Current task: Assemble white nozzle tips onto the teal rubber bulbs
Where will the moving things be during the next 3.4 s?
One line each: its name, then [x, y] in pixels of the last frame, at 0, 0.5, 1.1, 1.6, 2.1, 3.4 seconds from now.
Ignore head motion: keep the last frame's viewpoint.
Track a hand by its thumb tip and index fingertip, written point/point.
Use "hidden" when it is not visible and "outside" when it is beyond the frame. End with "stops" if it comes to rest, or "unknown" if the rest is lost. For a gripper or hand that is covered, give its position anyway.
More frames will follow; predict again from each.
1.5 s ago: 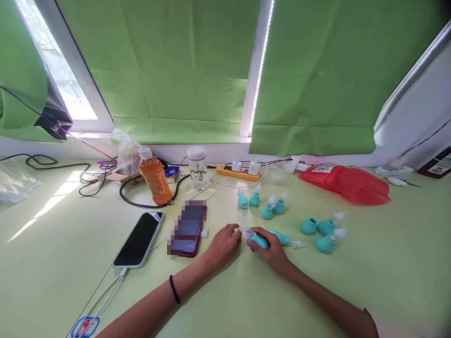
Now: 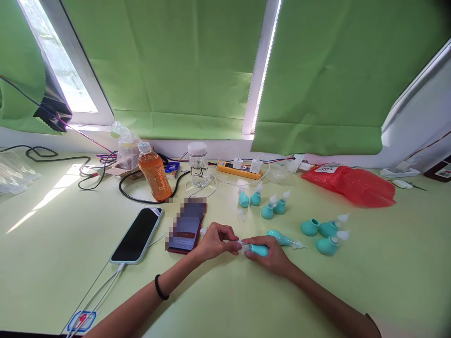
teal rubber bulb: [259, 250] [257, 257] [240, 231] [225, 214] stops
white nozzle tip: [240, 246] [239, 235] [225, 213] [225, 201] stops
translucent white nozzle piece: [241, 214] [241, 214] [241, 214] [239, 214] [248, 245] [242, 241]
left hand: [243, 247]/[236, 245] [241, 230]/[246, 233] [231, 216]/[235, 215] [224, 206]/[218, 186] [228, 242]/[230, 246] [239, 238]/[241, 236]
right hand: [245, 253]/[240, 244] [249, 240]/[246, 248] [255, 229]/[245, 223] [243, 226]/[236, 220] [250, 248]/[242, 241] [246, 240]/[249, 240]

